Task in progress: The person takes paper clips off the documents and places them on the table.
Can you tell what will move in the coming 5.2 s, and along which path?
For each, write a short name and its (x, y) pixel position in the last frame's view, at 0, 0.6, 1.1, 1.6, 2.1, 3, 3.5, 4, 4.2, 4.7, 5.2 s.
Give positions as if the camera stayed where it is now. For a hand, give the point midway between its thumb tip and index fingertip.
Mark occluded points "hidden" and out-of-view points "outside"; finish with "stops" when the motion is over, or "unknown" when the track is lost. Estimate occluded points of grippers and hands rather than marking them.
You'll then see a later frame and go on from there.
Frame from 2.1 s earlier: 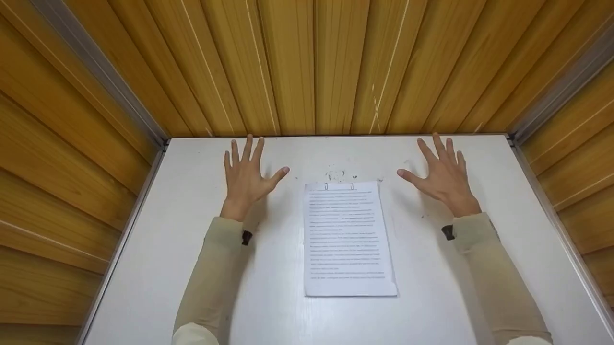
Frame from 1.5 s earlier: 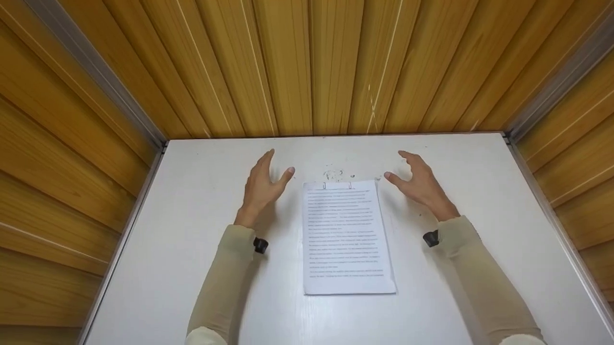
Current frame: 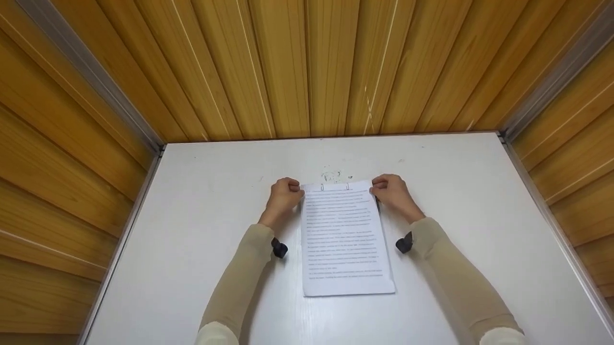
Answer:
right hand: (377, 190) (378, 191) (378, 190) (379, 188) (374, 179) (355, 182) stops

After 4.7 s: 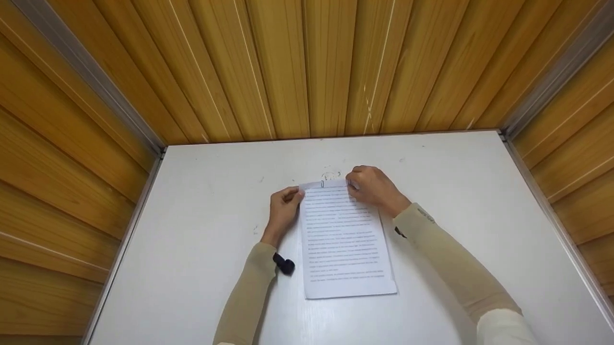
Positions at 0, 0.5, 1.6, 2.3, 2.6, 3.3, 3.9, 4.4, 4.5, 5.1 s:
red paper clip: (348, 183) (349, 183) (351, 181) (351, 180) (352, 179) (351, 179) (354, 178) (370, 175) (375, 176) (395, 187)
right hand: (353, 187) (354, 185) (357, 182) (357, 180) (358, 179) (357, 178) (360, 175) (376, 172) (381, 172) (400, 186)

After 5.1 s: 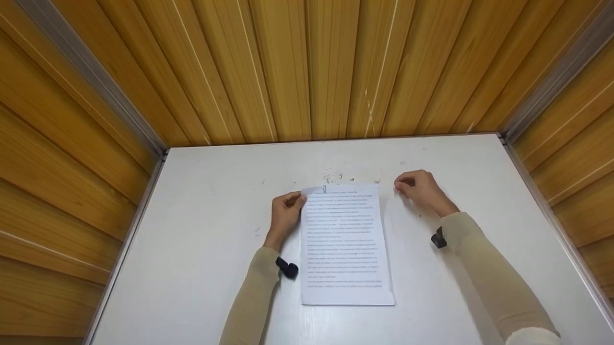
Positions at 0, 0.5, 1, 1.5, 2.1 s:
right hand: (402, 189) (404, 194) (405, 192) (396, 177) (362, 175)

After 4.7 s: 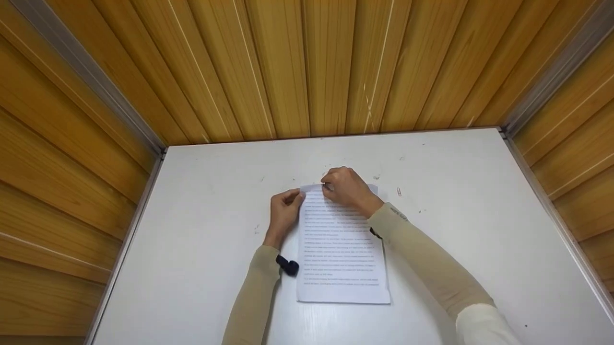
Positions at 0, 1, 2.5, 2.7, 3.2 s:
dark paper clip: (324, 185) (325, 182) (325, 180) (326, 177) (351, 168)
right hand: (327, 187) (329, 184) (329, 179) (332, 175) (358, 166)

